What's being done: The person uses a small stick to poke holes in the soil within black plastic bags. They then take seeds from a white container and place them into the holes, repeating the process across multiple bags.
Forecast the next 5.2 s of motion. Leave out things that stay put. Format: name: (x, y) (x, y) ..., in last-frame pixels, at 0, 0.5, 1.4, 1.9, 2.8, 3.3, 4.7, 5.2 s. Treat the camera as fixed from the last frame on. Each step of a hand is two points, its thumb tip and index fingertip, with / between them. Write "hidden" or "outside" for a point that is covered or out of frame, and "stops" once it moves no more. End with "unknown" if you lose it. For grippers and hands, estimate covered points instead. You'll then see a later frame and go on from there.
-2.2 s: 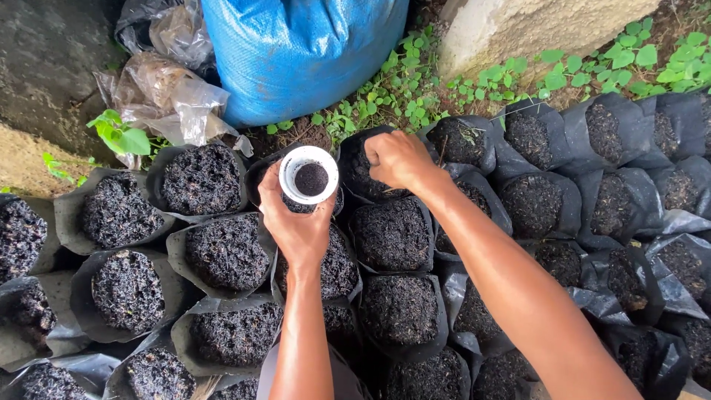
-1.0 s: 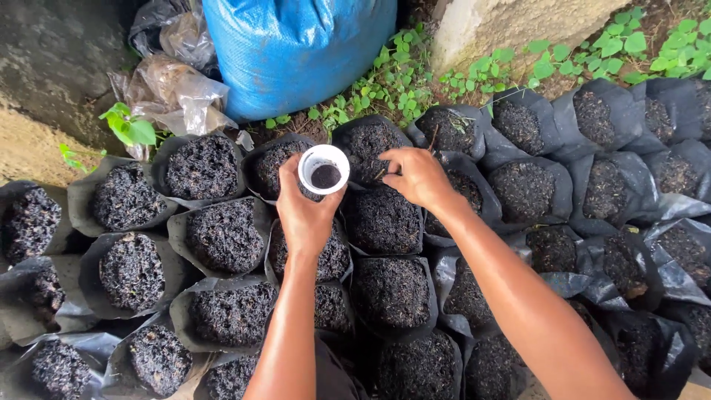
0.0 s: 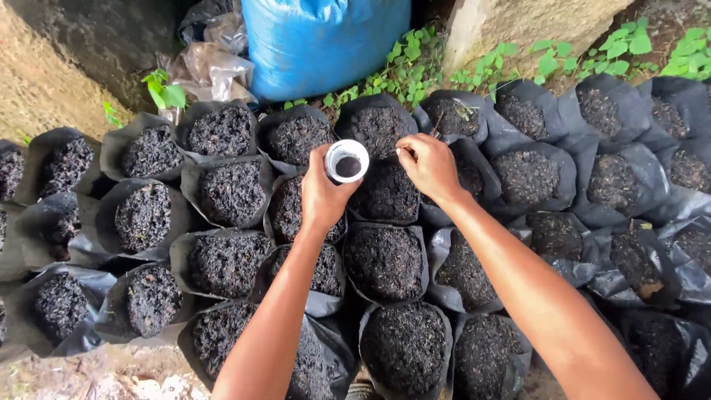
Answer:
white plastic seed container: (347, 161) (341, 173) (449, 167) (548, 161) (537, 100) (472, 105) (533, 138) (540, 160)
small light wooden stick: (384, 114) (382, 139) (509, 148) (661, 113) (661, 93) (568, 104) (580, 108) (601, 133)
left hand: (360, 175)/(329, 145) (354, 193)/(321, 152) (448, 194)/(438, 144) (543, 187)/(525, 143) (525, 128)/(518, 74) (468, 133)/(458, 88) (525, 166)/(520, 121) (530, 191)/(529, 142)
right hand: (399, 152)/(397, 149) (389, 150)/(377, 142) (512, 162)/(503, 152) (675, 107)/(649, 107) (680, 88)/(659, 90) (584, 101)/(573, 99) (591, 105)/(584, 103) (614, 127)/(600, 133)

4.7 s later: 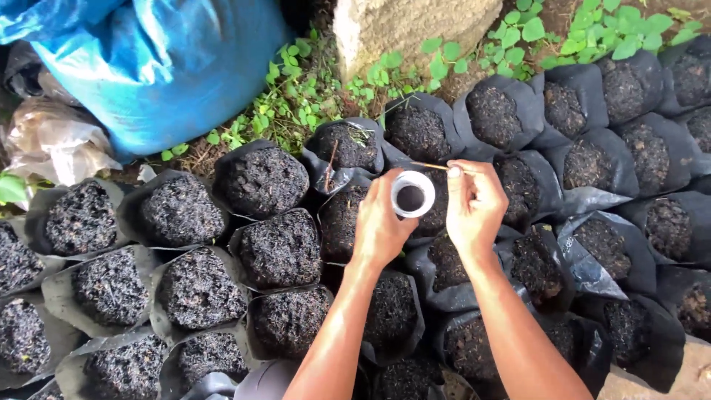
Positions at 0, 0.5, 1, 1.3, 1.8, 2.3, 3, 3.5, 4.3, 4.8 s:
white plastic seed container: (411, 194) (428, 204) (416, 204) stops
small light wooden stick: (447, 168) (473, 188) (435, 141) (356, 138) hidden hidden hidden (352, 148) stops
reddish-brown twig: (331, 164) (331, 164) (329, 171) (329, 175) (324, 177) (319, 179) hidden hidden hidden hidden
left hand: (411, 218)/(400, 170) (427, 231)/(418, 182) (372, 176)/(357, 157) (325, 159)/(324, 149) (325, 169)/(315, 170) (313, 189)/(311, 192) (305, 138)/(302, 107) (300, 153)/(315, 134) (298, 153)/(319, 131) (298, 168)/(313, 136)
right hand: (456, 165)/(450, 161) (483, 183)/(473, 185) (447, 136)/(442, 136) (359, 131)/(358, 131) (345, 151)/(345, 134) (336, 187)/(337, 192) (371, 156)/(372, 161) (361, 135)/(362, 137) (372, 139)/(355, 116) (376, 166)/(375, 155)

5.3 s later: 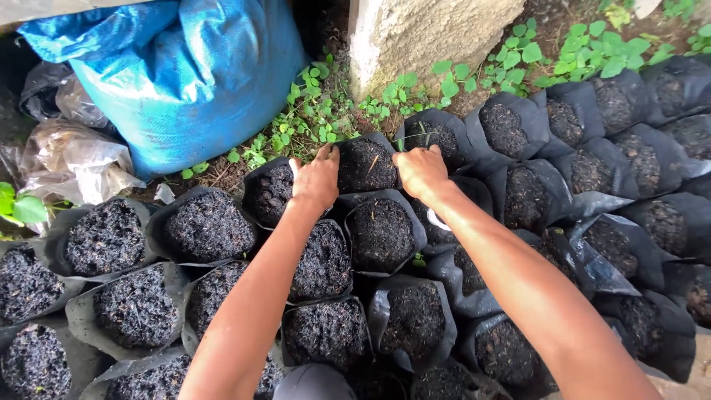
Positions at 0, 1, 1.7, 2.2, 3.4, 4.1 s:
left hand: (322, 186)/(334, 152) (336, 189)/(334, 145) (380, 198)/(378, 189) (377, 203)/(384, 200) (358, 204)/(364, 201) (334, 190)/(330, 158)
right hand: (409, 173)/(399, 173) (405, 175)/(400, 171) (386, 160)/(383, 159) (398, 161)/(395, 161) (369, 172)/(364, 172) (367, 172)/(361, 169)

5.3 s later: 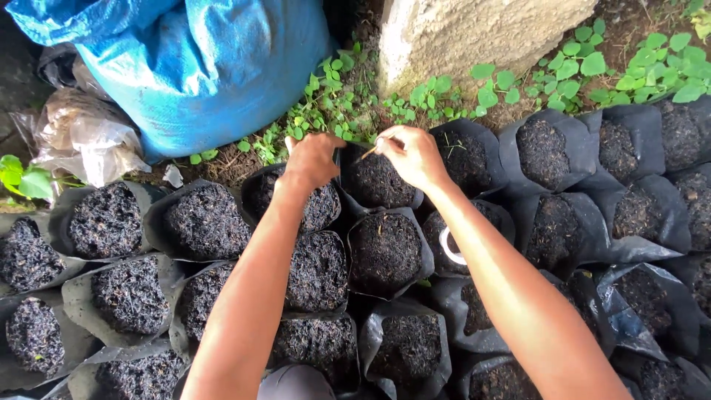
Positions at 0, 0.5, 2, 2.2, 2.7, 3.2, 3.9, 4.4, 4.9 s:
small light wooden stick: (370, 152) (389, 144) hidden (416, 165) (411, 177) (391, 196) (363, 198) (369, 176) (385, 157)
left hand: (330, 172)/(345, 151) (349, 158)/(370, 149) (351, 166)/(368, 149) (346, 186)/(354, 158) (342, 204)/(341, 165) (345, 208)/(338, 165) (342, 207)/(336, 164) (348, 192)/(341, 156) (334, 175)/(350, 143)
right hand: (382, 142)/(376, 144) (395, 143)/(389, 140) (417, 165)/(417, 171) (422, 170)/(420, 170) (420, 180)/(416, 180) (398, 198)/(394, 196) (367, 199)/(358, 197) (373, 176)/(367, 174) (401, 155)/(394, 151)

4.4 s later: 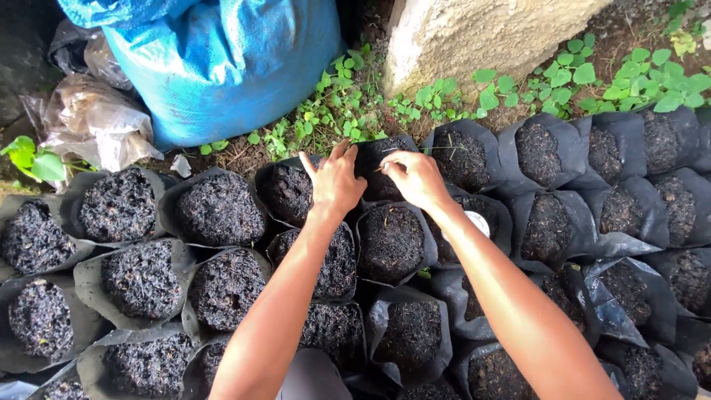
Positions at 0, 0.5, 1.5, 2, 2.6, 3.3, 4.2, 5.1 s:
small light wooden stick: (382, 168) (398, 150) (401, 164) (402, 170) hidden hidden hidden hidden
black plastic bag of soil: (384, 164) (386, 169) (392, 170) (391, 169) (391, 169) (391, 169) (402, 171) (389, 168)
left hand: (360, 183)/(354, 149) (346, 167)/(362, 137) (354, 195)/(360, 143) (376, 198)/(375, 174) (367, 228)/(375, 220) (377, 224)/(379, 215) (383, 152)/(387, 157) (439, 219)/(454, 212)
right hand: (386, 167)/(380, 166) (413, 148)/(406, 144) (424, 158)/(418, 156) (399, 174)/(395, 174) (410, 222)/(414, 226) (397, 257)/(400, 236) (419, 154)/(425, 143) (465, 172)/(463, 172)

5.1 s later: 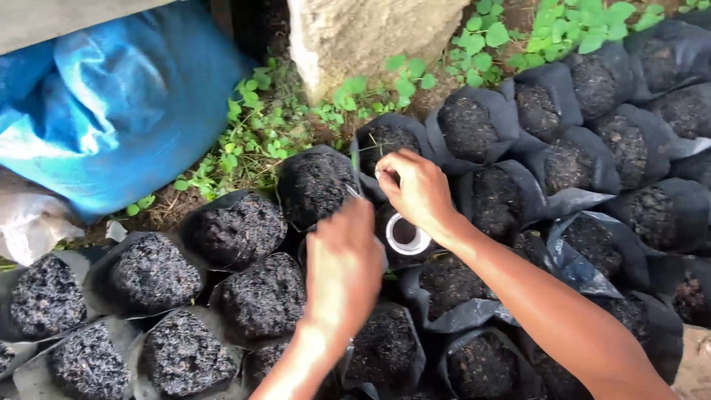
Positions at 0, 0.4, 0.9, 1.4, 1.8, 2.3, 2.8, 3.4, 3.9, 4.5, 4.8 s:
white plastic seed container: (409, 232) (414, 234) (407, 234) (305, 253) (295, 259) (295, 255) (228, 225) (204, 228) (204, 228) (212, 228) (220, 225)
left hand: (356, 237)/(367, 227) (418, 263)/(398, 209) (413, 256)/(394, 204) (318, 264)/(276, 236) (308, 262)/(276, 239) (313, 267)/(276, 236) (257, 233)/(202, 215) (238, 225)/(177, 221) (238, 225)/(173, 219) (245, 226)/(182, 217) (250, 227)/(185, 216)
right hand: (384, 174)/(382, 176) (415, 188)/(413, 186) (417, 182)/(411, 176) (307, 260)/(302, 255) (304, 257)/(305, 252) (294, 263)/(297, 262) (339, 167)/(333, 166) (298, 193)/(294, 193) (320, 160)/(312, 161) (319, 182)/(306, 185) (341, 189)/(330, 185)

